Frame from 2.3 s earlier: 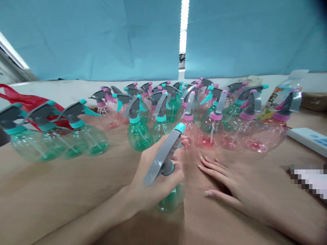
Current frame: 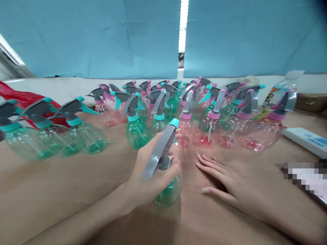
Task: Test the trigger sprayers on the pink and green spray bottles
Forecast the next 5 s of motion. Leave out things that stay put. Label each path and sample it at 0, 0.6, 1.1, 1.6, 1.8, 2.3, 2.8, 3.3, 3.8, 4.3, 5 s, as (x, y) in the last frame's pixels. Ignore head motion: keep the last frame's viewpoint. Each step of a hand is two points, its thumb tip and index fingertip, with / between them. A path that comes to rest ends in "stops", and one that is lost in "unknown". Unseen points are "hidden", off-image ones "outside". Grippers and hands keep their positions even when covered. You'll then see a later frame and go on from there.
left hand: (178, 159)/(180, 143) (174, 163)/(180, 145) (174, 164)/(176, 149) (173, 158)/(180, 141) (174, 160)/(181, 138) (175, 160)/(181, 141) (175, 161)/(179, 140) (176, 161)/(181, 139) (175, 163)/(178, 151) (175, 162)/(180, 148) (175, 158)/(179, 141)

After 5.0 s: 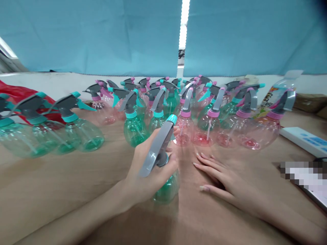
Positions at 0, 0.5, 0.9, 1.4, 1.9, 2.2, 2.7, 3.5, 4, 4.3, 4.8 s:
green spray bottle with grey trigger head: (163, 170) (164, 170) (164, 171) (164, 171) (163, 173) (162, 173) (163, 170) (94, 184) (83, 158) (95, 144) (106, 134)
left hand: (174, 156)/(178, 138) (174, 155)/(178, 136) (173, 154)/(179, 136) (174, 154)/(179, 142) (175, 158)/(174, 148) (174, 156)/(173, 149) (177, 152)/(178, 139) (108, 160)/(110, 136) (83, 150)/(81, 143) (98, 137)/(95, 127) (109, 127)/(105, 117)

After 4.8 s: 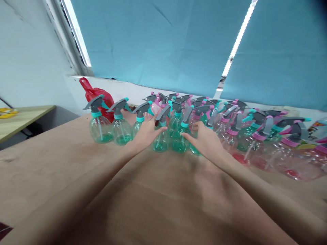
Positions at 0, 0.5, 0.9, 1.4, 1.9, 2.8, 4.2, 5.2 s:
green spray bottle with grey trigger head: (181, 132) (181, 133) (182, 133) (192, 152) (197, 159) (221, 197) hidden (232, 174)
left hand: (166, 127)/(162, 119) (166, 126)/(162, 117) (160, 136)/(158, 126) (168, 135)/(153, 126) (169, 131)/(154, 124) (238, 174)/(238, 157) unknown
right hand: (183, 133)/(191, 128) (178, 132)/(185, 128) (178, 134)/(186, 130) (188, 155)/(196, 147) (191, 164)/(203, 157) (222, 221)/(213, 182) (242, 197)/(232, 169) (241, 196)/(231, 169)

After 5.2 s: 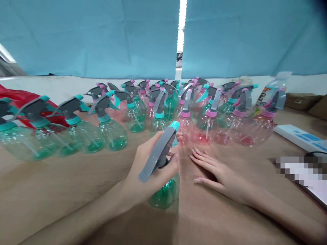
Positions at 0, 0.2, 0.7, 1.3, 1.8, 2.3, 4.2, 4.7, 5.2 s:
left hand: (178, 155)/(179, 143) (176, 158)/(182, 137) (174, 159)/(178, 144) (173, 162)/(170, 155) (174, 161)/(177, 152) (173, 161)/(186, 140) (173, 160)/(182, 145) (172, 161)/(180, 146) (175, 158)/(182, 132)

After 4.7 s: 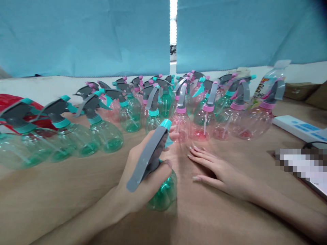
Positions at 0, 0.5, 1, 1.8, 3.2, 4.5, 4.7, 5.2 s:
left hand: (167, 162)/(175, 146) (170, 158)/(177, 130) (171, 156)/(175, 131) (172, 155)/(175, 134) (170, 159)/(175, 135) (170, 157)/(171, 134) (169, 157)/(170, 136) (169, 159)/(171, 154)

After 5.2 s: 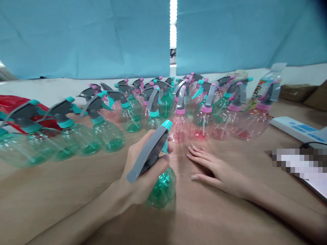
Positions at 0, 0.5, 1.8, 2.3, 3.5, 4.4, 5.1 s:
green spray bottle with grey trigger head: (158, 174) (161, 171) (125, 178) (129, 139) (128, 127) stops
green spray bottle with grey trigger head: (154, 120) (154, 120) (154, 120) (154, 120) (154, 120) (158, 146) (160, 180)
left hand: (168, 157)/(170, 152) (169, 149)/(172, 134) (132, 169)/(109, 126) (93, 181)/(95, 168) (135, 168)/(142, 165) (156, 142)/(145, 120) (173, 157)/(176, 138)
right hand: (194, 179)/(186, 154) (192, 180)/(186, 156) (125, 192)/(138, 172) (123, 151)/(137, 132) (158, 132)/(164, 124) (154, 151)/(163, 139) (183, 198)/(185, 163)

